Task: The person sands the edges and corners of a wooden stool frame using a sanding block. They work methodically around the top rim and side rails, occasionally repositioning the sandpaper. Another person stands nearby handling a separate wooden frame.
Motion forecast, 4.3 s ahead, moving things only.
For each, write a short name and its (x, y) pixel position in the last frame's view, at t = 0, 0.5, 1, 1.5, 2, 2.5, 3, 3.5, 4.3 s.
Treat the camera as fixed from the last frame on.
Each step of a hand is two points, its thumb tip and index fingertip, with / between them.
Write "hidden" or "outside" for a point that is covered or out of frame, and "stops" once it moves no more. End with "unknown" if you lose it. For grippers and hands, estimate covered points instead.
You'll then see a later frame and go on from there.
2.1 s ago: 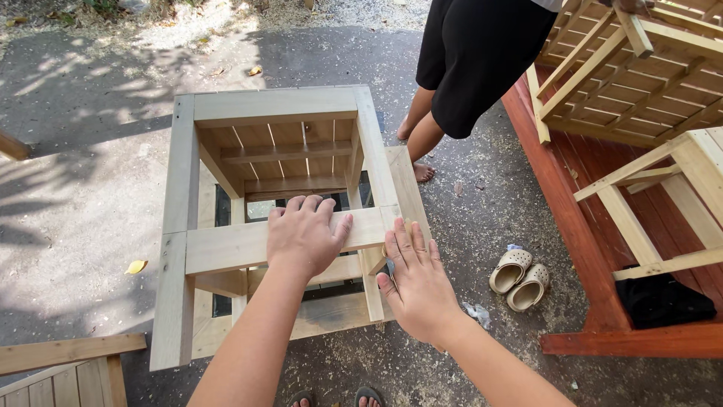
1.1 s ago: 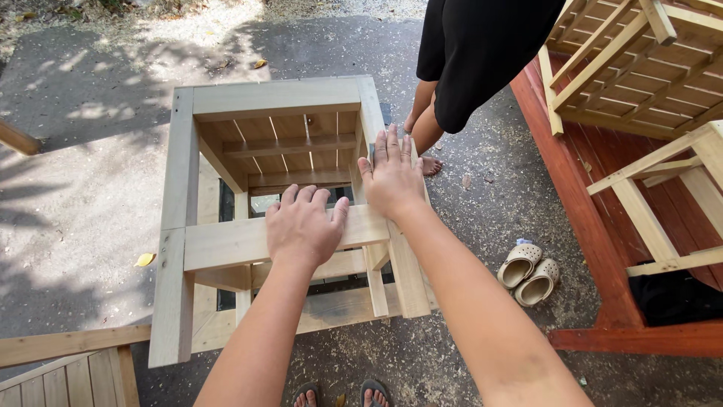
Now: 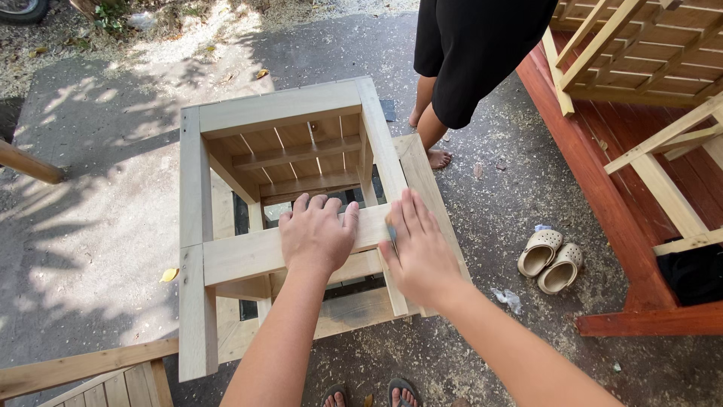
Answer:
pale wooden stool frame: (294, 215) (299, 215) (298, 215) (297, 214) (296, 213) (298, 211) (300, 212) (302, 210) (315, 212)
dark gray sandpaper sheet: (409, 240) (428, 272) (411, 213) (391, 158) (415, 226) (434, 276) (418, 234) (420, 216) (454, 279)
left hand: (353, 207)/(337, 204) (354, 207)/(337, 211) (354, 206)/(337, 209) (357, 206)/(340, 213) (295, 221)/(284, 239) (301, 216)/(285, 226) (301, 215)/(283, 221) (307, 213)/(291, 217) (268, 254)/(237, 217)
right hand: (383, 241)/(399, 201) (394, 285)/(404, 237) (372, 215)/(384, 175) (362, 154)/(379, 123) (389, 226)/(403, 189) (406, 284)/(416, 237) (390, 236)/(405, 195) (393, 214)/(413, 179) (410, 269)/(433, 224)

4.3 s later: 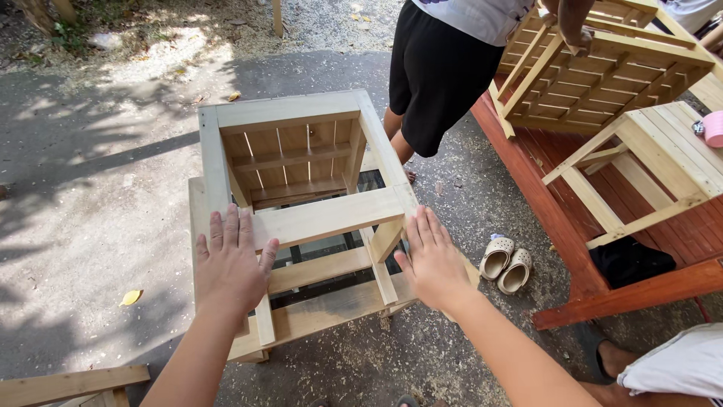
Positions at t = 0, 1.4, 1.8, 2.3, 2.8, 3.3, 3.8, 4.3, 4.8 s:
dark gray sandpaper sheet: (435, 258) (400, 194) (412, 218) (431, 254) (443, 279) (437, 266) (428, 245) (437, 272) (429, 252)
left hand: (272, 243)/(242, 211) (285, 248)/(241, 208) (288, 250)/(242, 210) stops
right hand: (398, 252)/(415, 214) (378, 189)/(395, 165) (382, 210)/(402, 178) (393, 258)/(410, 216) (400, 267)/(416, 223) (402, 259)/(421, 218) (404, 253)/(415, 208) (399, 261)/(411, 217) (399, 253)/(412, 213)

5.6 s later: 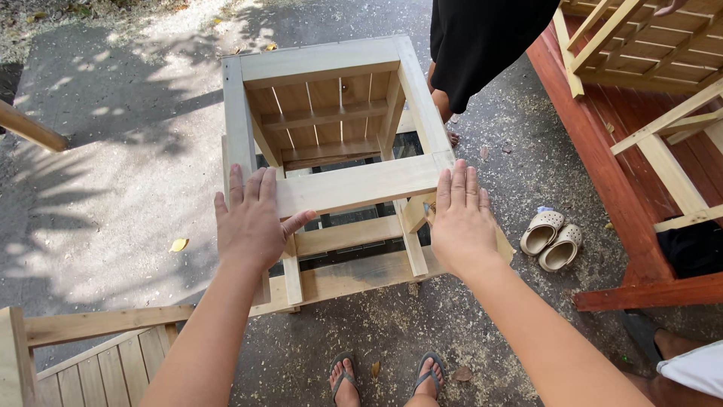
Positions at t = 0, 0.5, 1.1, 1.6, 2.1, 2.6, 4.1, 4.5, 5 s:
dark gray sandpaper sheet: (465, 224) (458, 213) (466, 222) (451, 176) (443, 126) (446, 138) (477, 249) (436, 147) (437, 125)
right hand: (437, 221)/(453, 177) (430, 203)/(454, 165) (446, 210)/(460, 177) (433, 164)/(452, 136) (428, 113)/(439, 127) (430, 130)/(437, 143) (448, 246)/(467, 202) (417, 134)/(439, 108) (418, 110)/(441, 92)

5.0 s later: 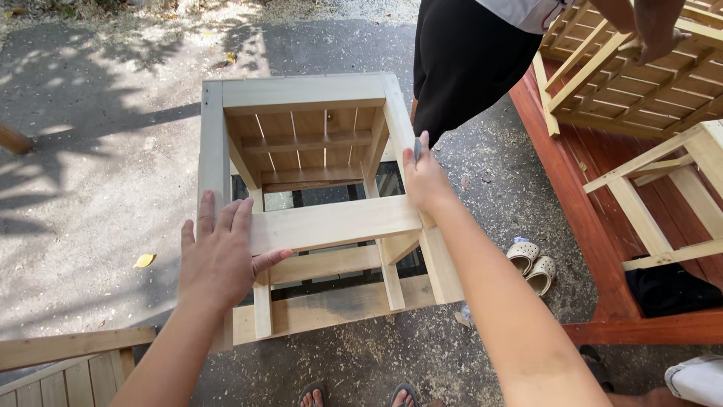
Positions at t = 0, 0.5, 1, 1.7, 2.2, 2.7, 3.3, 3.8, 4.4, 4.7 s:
pale wooden stool frame: (317, 200) (317, 201) (320, 201) (321, 201) (316, 200) (312, 202) (312, 202) (301, 196) stops
dark gray sandpaper sheet: (421, 162) (429, 205) (446, 268) (442, 260) (421, 159) (393, 230) (379, 262) (397, 252) (389, 256) (397, 274)
left hand: (294, 253)/(248, 196) (297, 253)/(250, 196) (298, 255)/(251, 196) (296, 255)/(249, 202) (293, 233)/(252, 192) (382, 239)/(377, 214) (367, 261)/(375, 254) (408, 257)/(423, 266) (393, 256)/(412, 262) (398, 258)/(412, 255)
right hand: (404, 147)/(427, 130) (411, 196)/(430, 170) (422, 260)/(437, 221) (421, 251)/(438, 214) (419, 154)/(430, 134) (424, 184)/(392, 194) (411, 199)/(382, 194) (405, 194)/(400, 174) (403, 198)/(402, 177) (402, 200)/(401, 177)

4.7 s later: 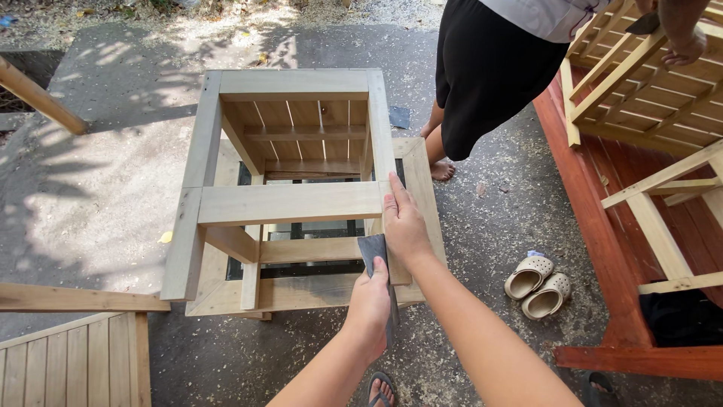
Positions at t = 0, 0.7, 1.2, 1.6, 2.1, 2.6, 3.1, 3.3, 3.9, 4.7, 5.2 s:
dark gray sandpaper sheet: (376, 266) (373, 263) (375, 268) (373, 267) (372, 238) (378, 251) (384, 260) (375, 243) (382, 259) (378, 279) (372, 248)
left hand: (377, 250)/(395, 249) (377, 258)/(392, 267) (373, 256)/(396, 262) (372, 254)/(393, 261) (377, 245)/(393, 252) (384, 254)/(397, 261) (390, 255)/(383, 239) (383, 252)/(393, 247) (388, 257)/(404, 265) (373, 259)/(392, 264) (375, 247)/(389, 245)

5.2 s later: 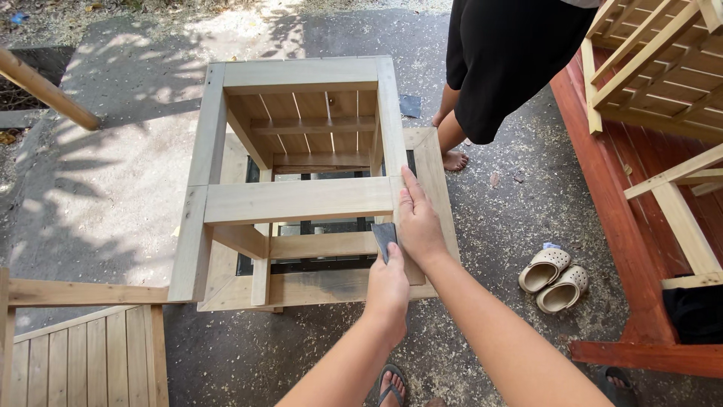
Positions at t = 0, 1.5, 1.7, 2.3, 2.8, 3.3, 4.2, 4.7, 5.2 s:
dark gray sandpaper sheet: (385, 243) (385, 246) (383, 237) (389, 241) (390, 252) (390, 241) (389, 234) (396, 250) (395, 262)
left hand: (389, 242)/(403, 240) (389, 247)/(405, 252) (390, 238)/(411, 248) (393, 242)/(410, 253) (393, 251)/(413, 265) (394, 241)/(414, 258) (394, 243)/(402, 249) (403, 254)/(394, 234) (403, 256)/(403, 245)

